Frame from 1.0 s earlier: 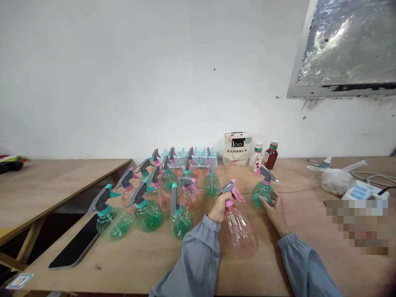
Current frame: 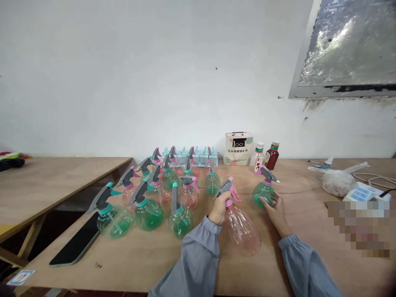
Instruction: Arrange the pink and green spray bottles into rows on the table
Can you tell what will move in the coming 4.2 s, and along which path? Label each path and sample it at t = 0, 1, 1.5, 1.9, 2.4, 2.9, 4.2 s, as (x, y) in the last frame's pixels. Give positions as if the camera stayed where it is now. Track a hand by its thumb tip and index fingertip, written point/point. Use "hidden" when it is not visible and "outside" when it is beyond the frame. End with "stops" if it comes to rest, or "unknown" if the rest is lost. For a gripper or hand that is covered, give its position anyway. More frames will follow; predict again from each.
green spray bottle with pink trigger: (263, 191) (262, 193) (258, 195) (249, 199) (252, 208) (249, 214) (255, 208)
pink spray bottle: (241, 225) (216, 199) (217, 203) (220, 205) stops
left hand: (235, 196)/(237, 196) (224, 194)/(215, 184) (227, 204)/(218, 194) (227, 215)/(215, 199) (224, 215)/(214, 197) (226, 217)/(216, 197) (227, 218)/(217, 197)
right hand: (260, 196)/(270, 190) (257, 177)/(258, 175) (259, 178)/(258, 178) (256, 176)/(246, 172) (256, 184)/(245, 177) (252, 190)/(242, 183) (263, 186)/(259, 182)

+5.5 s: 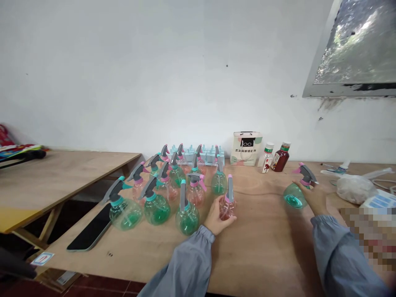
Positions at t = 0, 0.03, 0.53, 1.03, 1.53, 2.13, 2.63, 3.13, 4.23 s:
green spray bottle with pink trigger: (296, 192) (296, 192) (301, 182) (298, 174) stops
pink spray bottle: (227, 206) (227, 206) (229, 207) (231, 210) (236, 211) (248, 211) (260, 215) (259, 219) (256, 217)
green spray bottle with teal trigger: (219, 181) (219, 181) (219, 181) (219, 181) (219, 181) (221, 181) (225, 182) (227, 196) (227, 197)
left hand: (234, 219)/(224, 196) (234, 219)/(225, 196) (234, 220)/(226, 197) (236, 223)/(229, 198) (243, 227)/(233, 199) (230, 187)/(215, 172) (231, 188)/(218, 175) (233, 205)/(221, 188) (233, 206)/(222, 188)
right hand: (294, 181)/(302, 183) (295, 182)/(304, 183) (288, 184)/(311, 180) (287, 174)/(304, 167) (238, 203)/(240, 182) (249, 194)/(243, 187) (261, 190)/(250, 183) (262, 191)/(252, 186) (261, 194)/(259, 195)

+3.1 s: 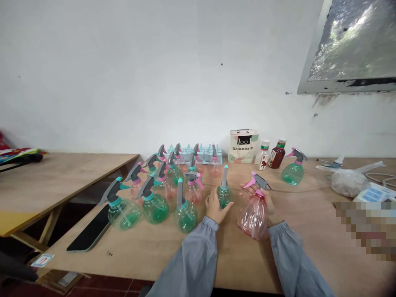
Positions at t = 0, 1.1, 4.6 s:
pink spray bottle: (254, 214) (250, 212) (304, 179)
green spray bottle with teal trigger: (224, 194) (224, 194) (238, 205)
left hand: (230, 203)/(218, 186) (230, 203)/(219, 186) (247, 217)/(232, 196)
right hand: (257, 187)/(248, 183) (256, 191)/(255, 191) (244, 200)/(251, 181)

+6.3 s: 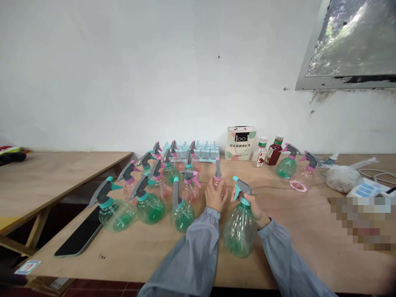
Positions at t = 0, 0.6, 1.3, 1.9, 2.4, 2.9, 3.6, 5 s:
green spray bottle with teal trigger: (240, 226) (240, 224) (257, 228) (328, 200) (325, 193) stops
pink spray bottle: (218, 184) (218, 184) (218, 184) (217, 183) (218, 183) (224, 187) (236, 196) (248, 219)
green spray bottle with teal trigger: (182, 214) (182, 214) (182, 214) (182, 214) (182, 214) (182, 214) (182, 214) (214, 199)
left hand: (225, 191)/(223, 180) (225, 190)/(223, 180) (224, 191)/(222, 180) (224, 191)/(222, 180) (224, 191)/(223, 181) (231, 196)/(230, 184) (239, 216)/(244, 204) (221, 205)/(209, 189)
right hand: (242, 193)/(234, 195) (243, 191)/(235, 191) (261, 190)/(251, 191) (338, 183)/(347, 186) (335, 178)/(339, 178) (324, 180)/(325, 177) (231, 195)/(235, 174) (245, 186)/(233, 182)

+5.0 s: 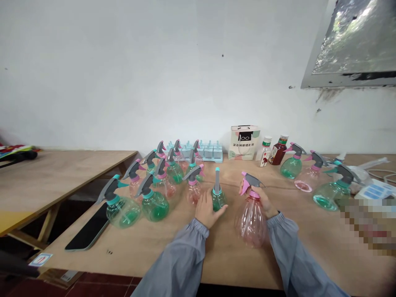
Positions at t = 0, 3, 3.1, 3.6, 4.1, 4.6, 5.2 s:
pink spray bottle: (253, 219) (353, 218) stops
green spray bottle with teal trigger: (217, 199) (222, 204) (223, 205) (232, 207) (238, 208) (244, 212) (240, 210)
left hand: (224, 204)/(213, 188) (223, 208)/(216, 190) (225, 209)/(218, 193) (205, 203)/(196, 191) (204, 194)/(191, 181) (207, 197)/(197, 182) (207, 196)/(197, 182)

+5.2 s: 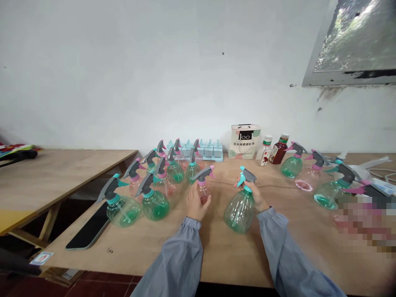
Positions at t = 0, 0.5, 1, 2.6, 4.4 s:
green spray bottle with teal trigger: (240, 209) (238, 208) (254, 191) hidden (275, 168)
left hand: (208, 195)/(197, 180) (208, 196)/(199, 181) (208, 196)/(199, 181) (215, 198)/(205, 183) (201, 184)/(187, 175)
right hand: (242, 181)/(238, 180) (242, 181)/(236, 179) (254, 176)/(253, 172) unknown

